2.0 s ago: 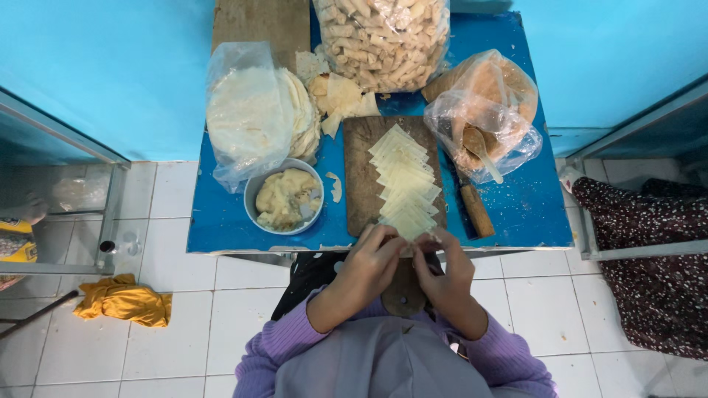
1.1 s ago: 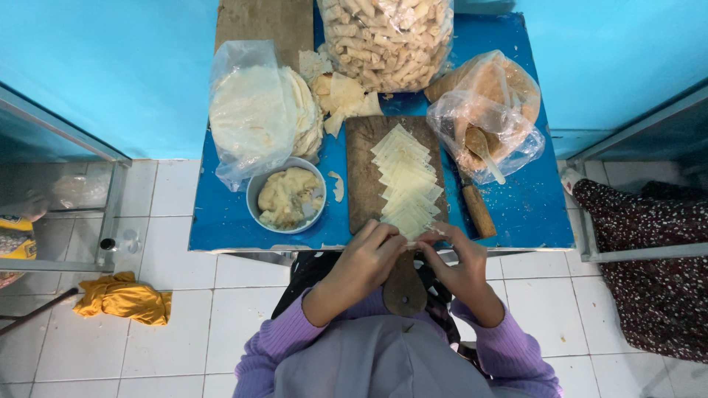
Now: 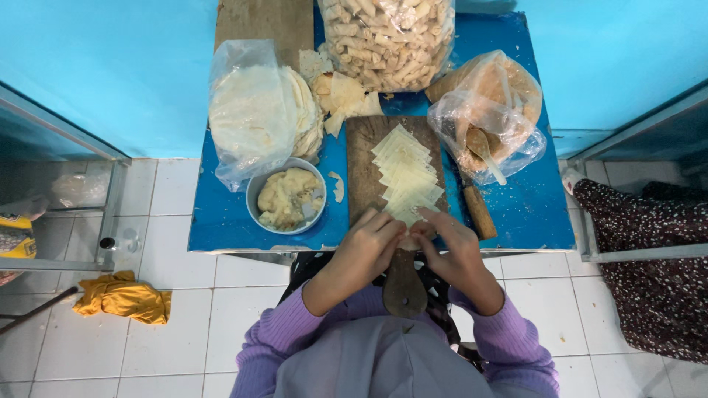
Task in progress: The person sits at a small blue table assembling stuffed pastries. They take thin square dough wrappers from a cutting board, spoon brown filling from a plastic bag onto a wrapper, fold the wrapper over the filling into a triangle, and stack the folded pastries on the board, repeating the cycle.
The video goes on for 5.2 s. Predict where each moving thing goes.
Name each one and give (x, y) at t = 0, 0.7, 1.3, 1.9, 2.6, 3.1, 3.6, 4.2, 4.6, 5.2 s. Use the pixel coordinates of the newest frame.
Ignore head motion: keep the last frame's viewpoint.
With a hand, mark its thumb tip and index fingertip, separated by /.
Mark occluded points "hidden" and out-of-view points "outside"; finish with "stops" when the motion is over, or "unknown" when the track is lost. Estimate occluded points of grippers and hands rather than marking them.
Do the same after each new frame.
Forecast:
small plastic spoon: (488, 159) (488, 159) (488, 159) (488, 159) (488, 159) (497, 159) (503, 152) (511, 147) (515, 151) (506, 159)
thin square dough wrapper: (408, 235) (416, 225) (430, 209) hidden hidden hidden hidden hidden hidden hidden
left hand: (397, 240)/(402, 232) (406, 228)/(407, 220) (412, 228)/(410, 200) (401, 230)/(392, 199) (404, 239)/(395, 216) (403, 236)/(397, 231) (395, 233)/(394, 216) (392, 237)/(389, 222) stops
right hand: (417, 236)/(420, 210) (425, 227)/(425, 211) (439, 216)/(455, 188) (452, 186)/(430, 139) (500, 117)/(509, 88) (498, 164)/(511, 142) (512, 151)/(519, 143) (542, 148)/(546, 138) (544, 153)/(549, 142) (530, 160)/(533, 148)

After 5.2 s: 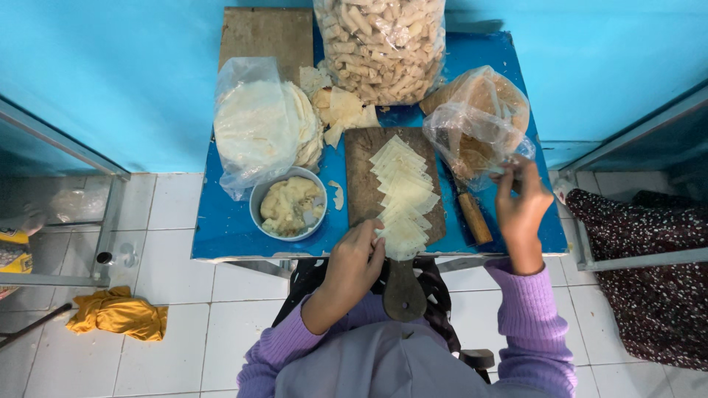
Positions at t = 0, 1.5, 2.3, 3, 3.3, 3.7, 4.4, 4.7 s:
small plastic spoon: (490, 168) (421, 240) (485, 170) stops
left hand: (382, 241)/(380, 228) (382, 240)/(380, 225) (392, 245)/(392, 232) (396, 248)/(400, 239) (398, 249)/(401, 237) (396, 255)/(401, 245) (395, 252)/(399, 243) (392, 246)/(398, 238)
right hand: (512, 169)/(514, 158) (455, 257)/(461, 257) (418, 254)/(433, 226) (416, 251)/(431, 225) (412, 253)/(424, 235) (409, 265)/(417, 238) (408, 258)/(419, 233) (411, 245)/(416, 223)

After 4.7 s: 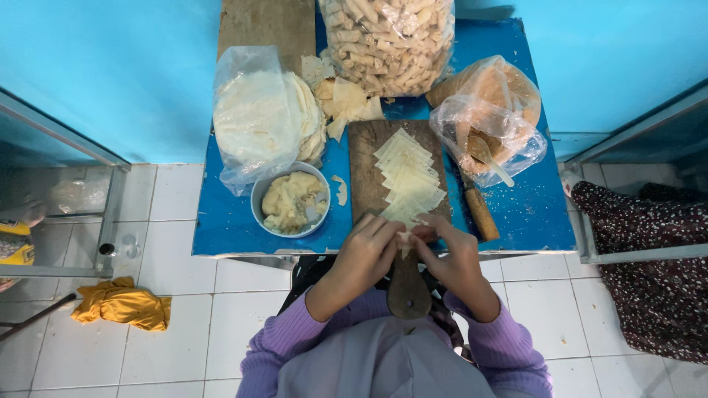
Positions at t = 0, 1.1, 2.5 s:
thin square dough wrapper: (406, 238) (405, 228) (411, 216)
left hand: (395, 240)/(401, 232) (396, 232)/(398, 226) (413, 231)/(403, 193)
right hand: (414, 239)/(419, 217) (413, 232)/(414, 210) (425, 223)/(430, 190)

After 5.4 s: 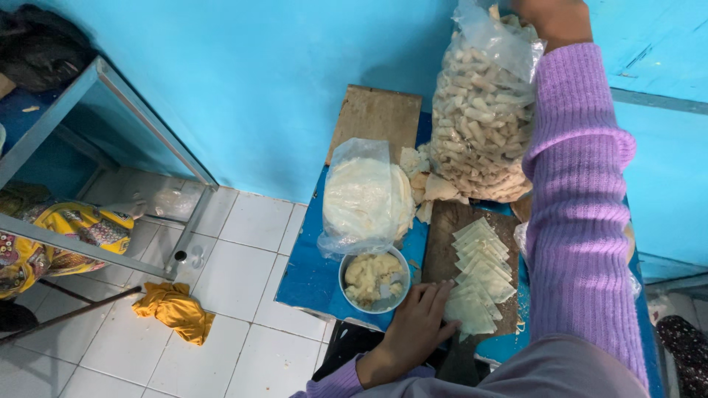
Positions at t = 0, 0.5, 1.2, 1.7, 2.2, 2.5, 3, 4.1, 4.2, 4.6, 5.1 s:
small plastic spoon: (574, 282) (574, 282) (574, 282) (578, 271) (571, 267) (579, 270) (588, 279) (487, 326) (504, 321) (570, 283) (574, 281)
left hand: (458, 327)/(448, 282) (456, 324)/(446, 281) (447, 318)/(442, 277) (447, 321)/(440, 283) (449, 323)/(442, 302) (449, 319)/(445, 312) (444, 325)/(449, 302) (445, 314)/(449, 307) (445, 314)/(449, 304) (454, 317)/(458, 307) (456, 326)/(466, 314)

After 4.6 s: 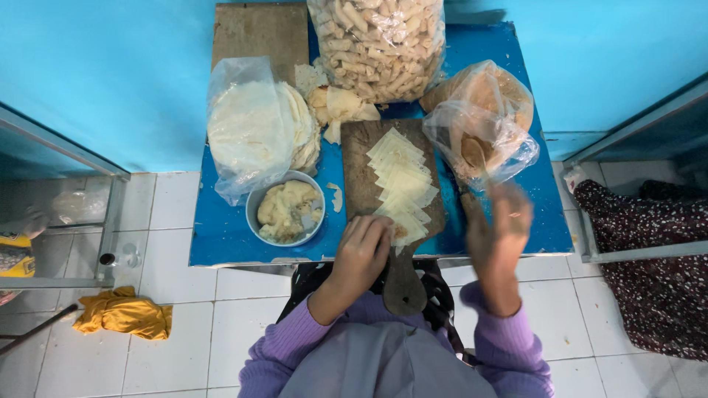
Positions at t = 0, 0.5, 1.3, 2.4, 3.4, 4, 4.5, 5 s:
thin square dough wrapper: (403, 232) (408, 234) (404, 230) (402, 231) (402, 221) (399, 204) (407, 211) hidden
left hand: (388, 232)/(388, 222) (392, 241)/(397, 227) (393, 239)/(398, 223) (391, 231)/(395, 224) (392, 222)/(395, 215) (390, 210)/(391, 189) (409, 220)/(397, 186) (392, 227)/(383, 200)
right hand: (480, 206)/(491, 183) (424, 239)/(433, 217) (406, 243)/(414, 218) (412, 230)/(415, 204) (408, 228)/(408, 202) (409, 212)/(409, 188) (417, 220)/(416, 182) outside

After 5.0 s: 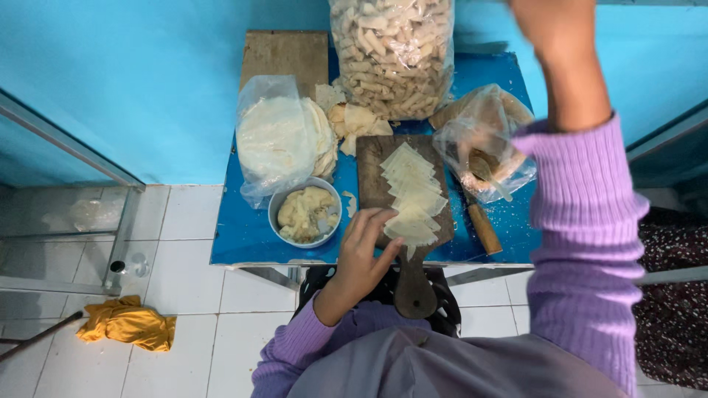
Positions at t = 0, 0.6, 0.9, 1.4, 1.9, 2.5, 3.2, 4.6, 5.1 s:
small plastic spoon: (492, 180) (489, 183) (488, 184) (494, 179) (502, 183) (433, 235) (434, 234) (490, 185) (490, 185)
thin square dough wrapper: (413, 229) (413, 229) (413, 229) (413, 229) (417, 236) (409, 237) (410, 239) (412, 242) (415, 243)
left hand: (400, 239)/(393, 212) (403, 246)/(392, 234) (393, 239)/(384, 224) (392, 236)/(386, 230) (391, 242)/(399, 226) (389, 243)/(386, 219) (392, 244)/(388, 213) (390, 245)/(399, 222) (400, 249)/(408, 224)
right hand: (489, 16)/(483, 6) (490, 179)/(497, 167) (489, 186)/(499, 171) (506, 178)/(511, 166) (525, 186)/(535, 176) (460, 238)/(465, 223) (458, 239)/(465, 230) (428, 249)/(437, 226) (432, 245)/(443, 222)

